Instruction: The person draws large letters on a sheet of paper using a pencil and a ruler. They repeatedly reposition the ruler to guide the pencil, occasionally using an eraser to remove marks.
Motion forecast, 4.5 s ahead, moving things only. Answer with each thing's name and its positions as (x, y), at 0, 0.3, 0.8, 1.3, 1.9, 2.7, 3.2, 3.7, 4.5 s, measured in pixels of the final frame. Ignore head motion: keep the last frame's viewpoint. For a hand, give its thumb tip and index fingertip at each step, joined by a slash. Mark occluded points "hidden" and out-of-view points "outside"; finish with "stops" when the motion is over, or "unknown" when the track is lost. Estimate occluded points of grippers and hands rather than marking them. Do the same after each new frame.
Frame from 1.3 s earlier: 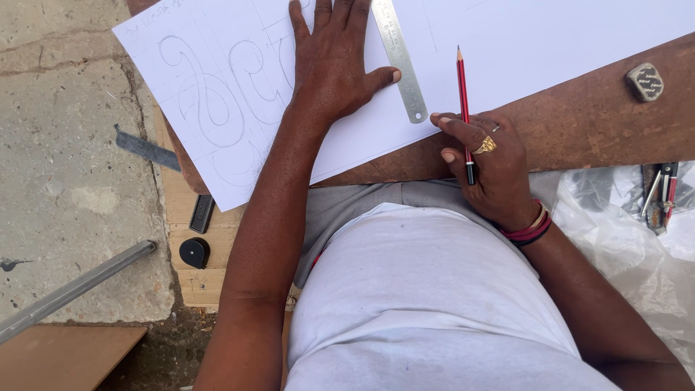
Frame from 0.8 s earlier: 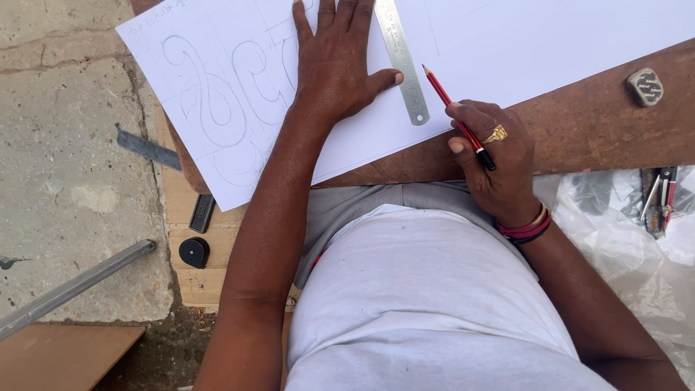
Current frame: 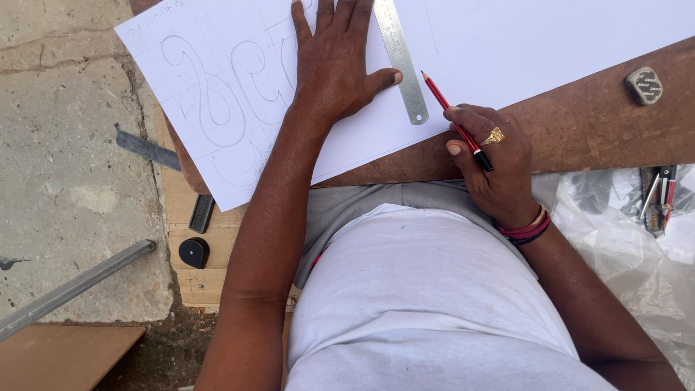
red pencil: (456, 121) (446, 119) (439, 108) (402, 19) (456, 106) (497, 62) (494, 63) (486, 80) (488, 79)
thin steel ruler: (401, 58) (399, 57) (396, 50) (385, 33) (387, 34) (289, 51) (319, 6) (246, 34) (89, 25)
left hand: (397, 81)/outside (397, 82)/outside (398, 80)/outside (396, 85)/outside (397, 85)/outside (317, 65)/(265, 9) (288, 61)/(299, 36) (238, 110)/(231, 89) (141, 46)/(118, 40)
right hand: (444, 141)/(449, 114) (435, 138)/(440, 112) (424, 130)/(432, 99) (391, 48)/(395, 13) (442, 120)/(443, 94) (467, 96)/(470, 79) (462, 100)/(469, 76) (459, 116)/(463, 92) (459, 124)/(466, 92)

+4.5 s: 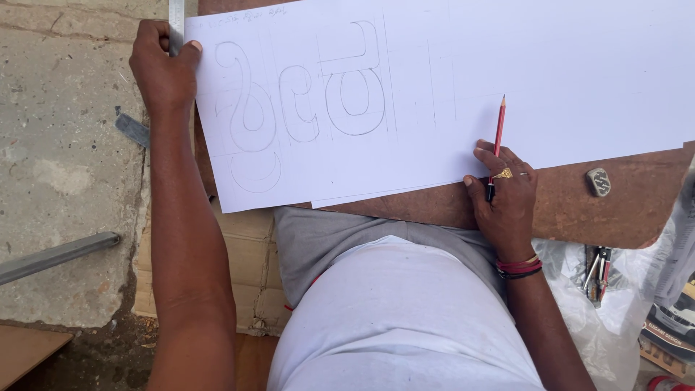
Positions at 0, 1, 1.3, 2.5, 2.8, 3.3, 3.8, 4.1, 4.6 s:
red pencil: (496, 148) (499, 149) (507, 145) (500, 134) stops
thin steel ruler: (176, 20) (179, 39) (151, 64) (239, 237) (239, 237) (239, 237) (239, 237) hidden hidden
dark metal try square: (137, 133) (137, 133) (137, 133) (179, 151) (167, 155) (87, 133) (381, 37) (409, 33) (406, 52)
left hand: (196, 46)/(178, 36) (201, 84)/(188, 63) (172, 91)/(168, 92) (213, 203)/(193, 193) (209, 202)/(194, 194) (108, 144)/(68, 133) outside outside outside
right hand: (467, 177)/(478, 153) (465, 180)/(479, 154) (473, 178)/(488, 156) (456, 178)/(482, 140) stops

